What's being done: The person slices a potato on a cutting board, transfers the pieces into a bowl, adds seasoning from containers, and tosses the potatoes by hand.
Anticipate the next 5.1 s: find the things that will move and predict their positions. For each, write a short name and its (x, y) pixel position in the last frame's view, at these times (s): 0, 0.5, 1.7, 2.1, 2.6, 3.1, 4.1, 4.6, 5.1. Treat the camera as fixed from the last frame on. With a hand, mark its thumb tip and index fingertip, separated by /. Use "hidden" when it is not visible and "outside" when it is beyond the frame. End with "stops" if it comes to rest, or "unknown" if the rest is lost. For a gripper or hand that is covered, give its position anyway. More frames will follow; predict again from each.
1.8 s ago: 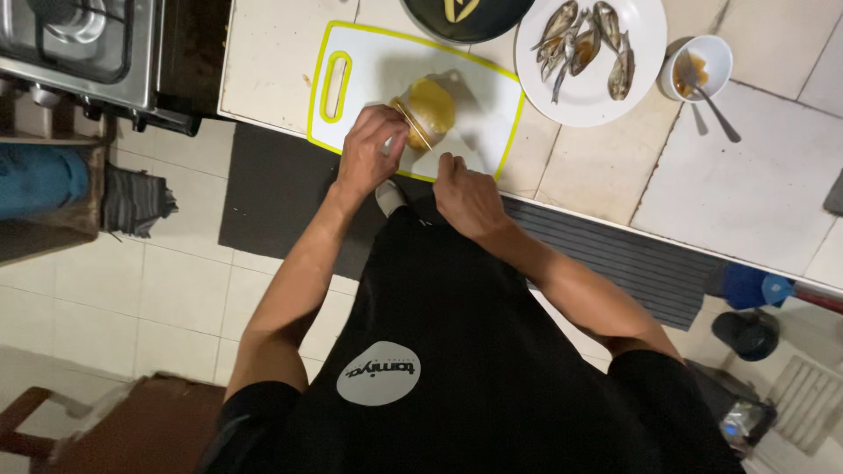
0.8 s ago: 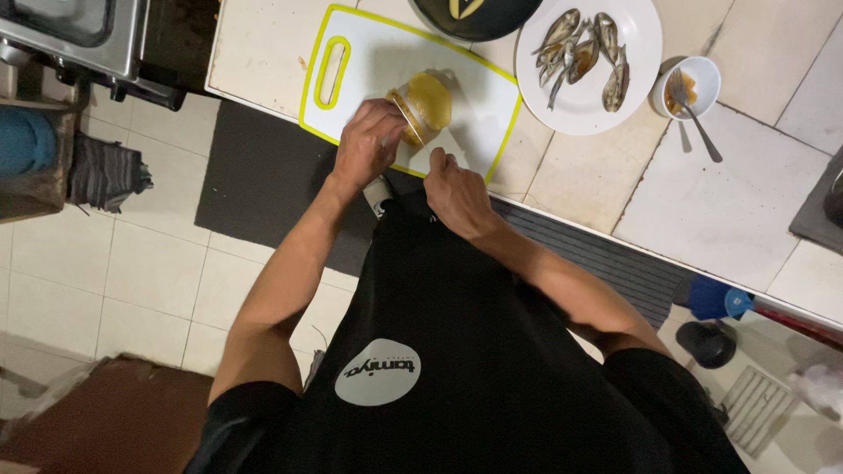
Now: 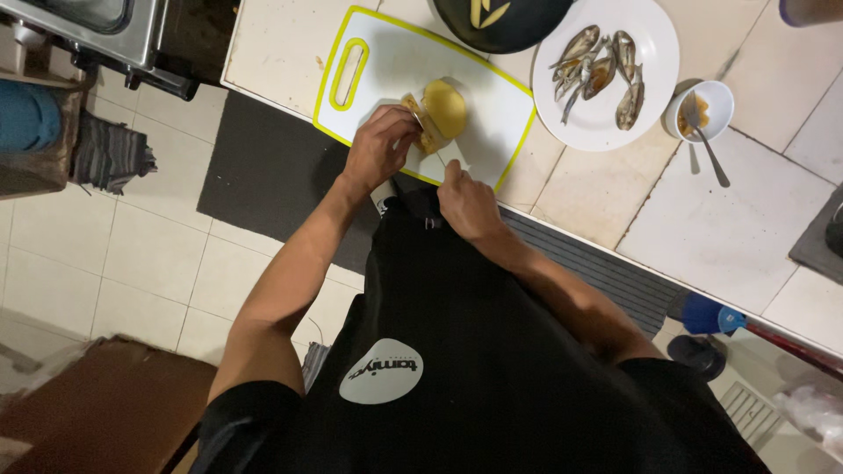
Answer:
steel cleaver: (431, 133) (425, 132) (448, 147) (436, 133) (440, 128) (426, 129) (411, 127) (410, 123) (404, 116)
left hand: (414, 137)/(417, 132) (412, 136)/(417, 129) (424, 156)/(437, 119) (419, 149)/(420, 122) (404, 119)/(384, 93) (398, 117)/(389, 112) (400, 119)/(396, 124) stops
right hand: (451, 186)/(458, 168) (444, 183)/(451, 162) (458, 170)/(462, 143) (449, 168)/(453, 141) (454, 165)/(460, 149) (436, 173)/(443, 133) (425, 172)/(434, 161) (425, 179)/(434, 163) (422, 171)/(429, 148)

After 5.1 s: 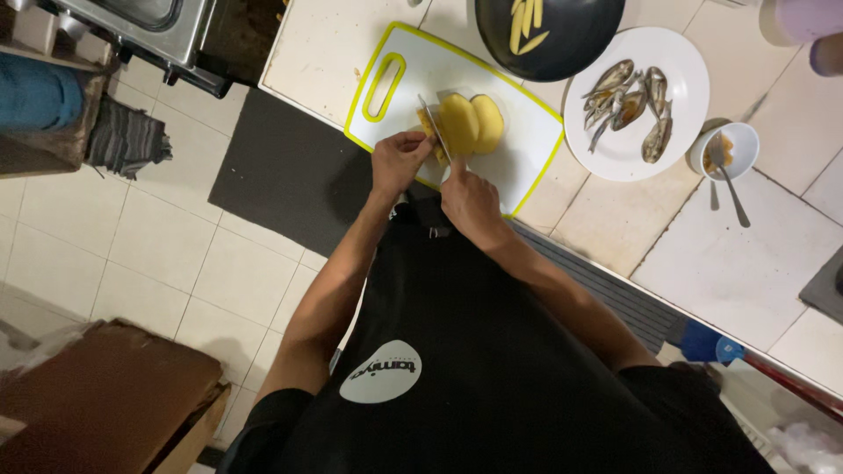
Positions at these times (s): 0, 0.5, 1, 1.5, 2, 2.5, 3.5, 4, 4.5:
steel cleaver: (436, 132) (433, 132) (468, 156) (520, 160) (516, 163) (514, 142) (504, 190) (503, 186) (494, 166)
peeled yellow potato: (457, 126) (454, 124) (441, 123) (435, 117) (413, 105) (415, 118) stops
thick potato slice: hidden hidden hidden hidden hidden (466, 103) (491, 176) stops
small potato end slice: hidden hidden hidden hidden (488, 115) (491, 85) stops
left hand: (431, 139)/(422, 139) (430, 137)/(420, 135) (408, 134)/(396, 103) (482, 153)/(505, 118) (479, 131)/(493, 111) (462, 95)/(460, 90) (477, 184)/(486, 180) (480, 184)/(493, 177) (471, 185)/(484, 177)
right hand: (450, 186)/(458, 164) (440, 179)/(451, 160) (468, 180)/(470, 152) (507, 192)/(521, 180) (509, 200)/(519, 186) (515, 177)/(525, 159) (508, 226)/(515, 218) (503, 228)/(514, 213) (499, 210)/(509, 196)

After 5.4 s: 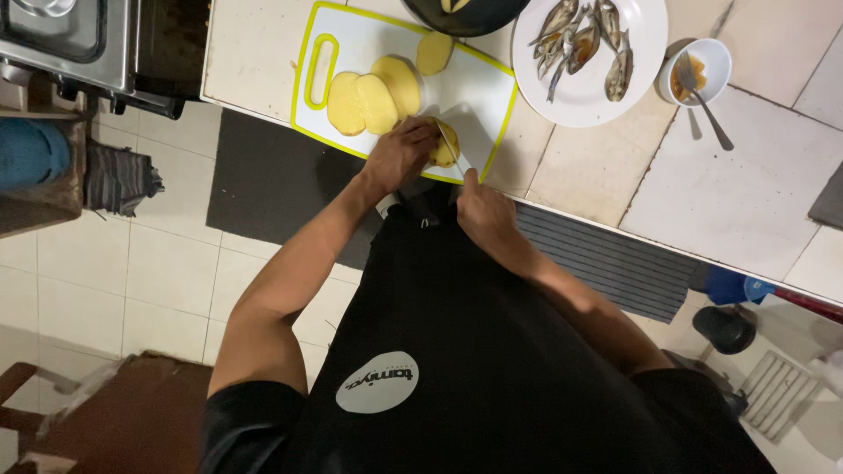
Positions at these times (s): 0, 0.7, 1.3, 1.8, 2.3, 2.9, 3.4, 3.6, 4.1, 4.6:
steel cleaver: (454, 150) (454, 145) (443, 135) (447, 146) (441, 140) (436, 138) (497, 127) (496, 137) stops
thick potato slice: (443, 144) (449, 143) (448, 142) (450, 144) (448, 144) (448, 141) (456, 142) (456, 141) (449, 138) (448, 125)
left hand: (426, 155)/(435, 146) (423, 159)/(434, 151) (426, 156)/(439, 146) (424, 153)/(432, 149) (420, 152)/(429, 148) (429, 157)/(431, 146) (459, 155)/(441, 118) (462, 149)/(443, 111) (469, 153)/(429, 128) (462, 129)/(444, 113)
right hand: (464, 199)/(474, 177) (466, 189)/(475, 176) (451, 181)/(462, 155) (460, 196)/(468, 176) (452, 184)/(463, 169) (446, 180)/(457, 161) (500, 159)/(506, 157) (502, 167)/(501, 162) (511, 163)/(517, 176) (510, 162)/(514, 170)

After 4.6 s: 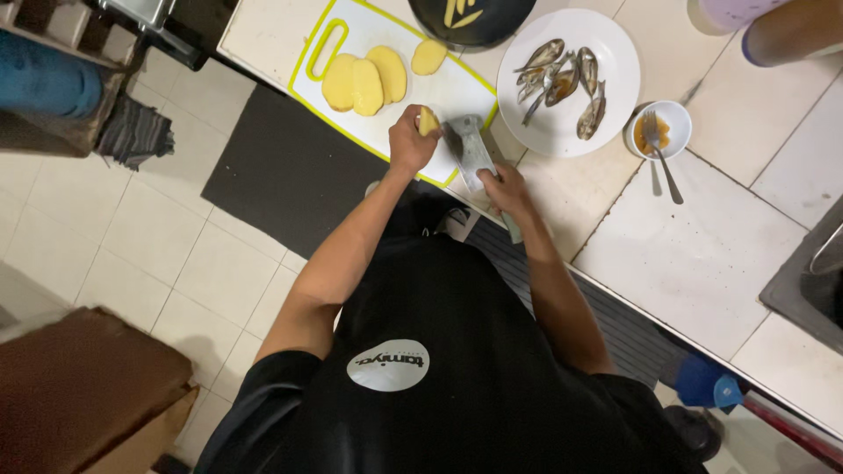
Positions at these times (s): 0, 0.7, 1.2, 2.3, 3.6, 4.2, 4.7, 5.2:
steel cleaver: (472, 153) (470, 143) (458, 140) (477, 138) (440, 109) (435, 106) (430, 103) (424, 100)
thick potato slice: (427, 122) outside outside stops
small potato end slice: (428, 55) (428, 55) (428, 55) (435, 85) (433, 122) stops
left hand: (439, 131)/(426, 113) outside (435, 105)/(436, 89) (439, 95)/(427, 70) (422, 122)/(429, 120) (418, 122)/(427, 121) (415, 121)/(419, 120) (414, 124)/(417, 123)
right hand: (479, 173)/(482, 184) (473, 168)/(471, 171) (460, 165)/(461, 165) (478, 172)/(480, 162) (439, 165)/(451, 141) (437, 155)/(449, 137) (429, 156)/(441, 130) (425, 142)/(437, 126)

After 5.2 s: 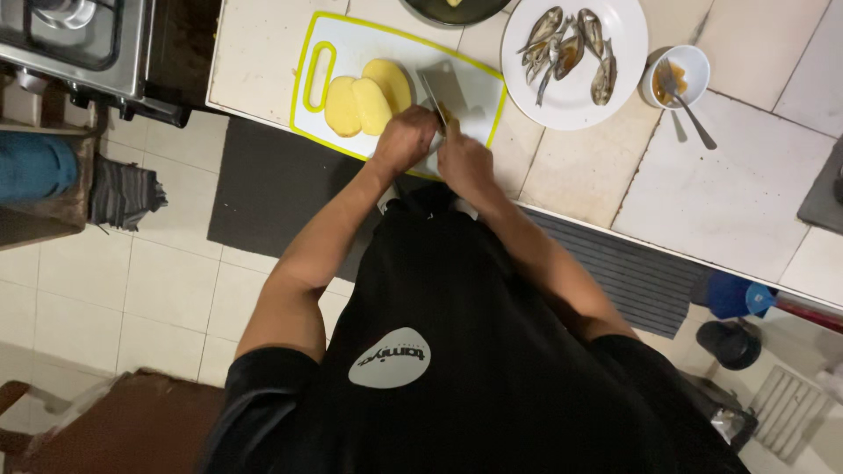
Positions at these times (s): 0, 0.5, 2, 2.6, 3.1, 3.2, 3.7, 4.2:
steel cleaver: (435, 104) (461, 93) (476, 126) (478, 122) (462, 122) (460, 123) (453, 106) (449, 110)
large oval potato slice: (390, 83) (390, 83) (397, 90) (438, 114) stops
left hand: (432, 132)/(435, 130) (439, 109)/(445, 102) (402, 90)/(385, 55) (441, 143)/(441, 139) (441, 126)/(445, 124) (440, 127)/(445, 123) (438, 116)/(444, 111) (433, 116)/(439, 113)
right hand: (444, 147)/(453, 127) (475, 129)/(469, 115) (482, 154)/(482, 154) (486, 159)/(494, 150) (461, 168)/(471, 155) (459, 169)/(470, 157) (456, 151)/(469, 128) (450, 162)/(463, 142)

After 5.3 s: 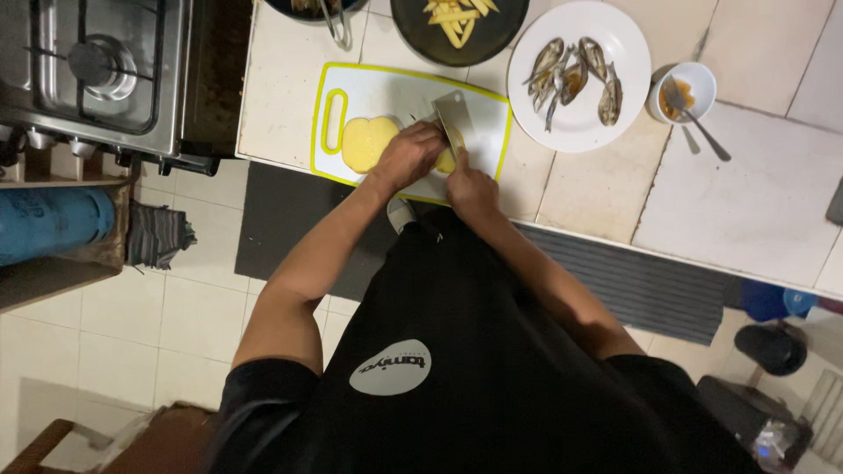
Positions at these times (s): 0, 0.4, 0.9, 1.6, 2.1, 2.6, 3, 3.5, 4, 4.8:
steel cleaver: (450, 129) (449, 136) (451, 127) (441, 137) (443, 140) (444, 136) (437, 142) (436, 139) (473, 118) (517, 132)
large oval potato slice: (445, 154) (445, 153) (444, 152) (444, 153) (444, 152) (443, 149) (445, 147) (446, 146) (448, 146) (446, 137)
left hand: (436, 152)/(442, 148) (429, 154)/(437, 147) (431, 153)/(438, 147) (428, 154)/(434, 146) (429, 154)/(433, 145) (424, 152)/(429, 146) (425, 149)/(429, 143) (425, 152)/(430, 144) (425, 143)/(426, 128) (460, 146)/(430, 130)
right hand: (456, 175)/(467, 150) (455, 187)/(465, 169) (446, 183)/(460, 153) (443, 199)/(460, 163) (447, 197)/(459, 172) (450, 186)/(463, 160) (445, 193)/(454, 171) (440, 185)/(454, 165) (481, 158)/(483, 143) (530, 156)/(526, 150)

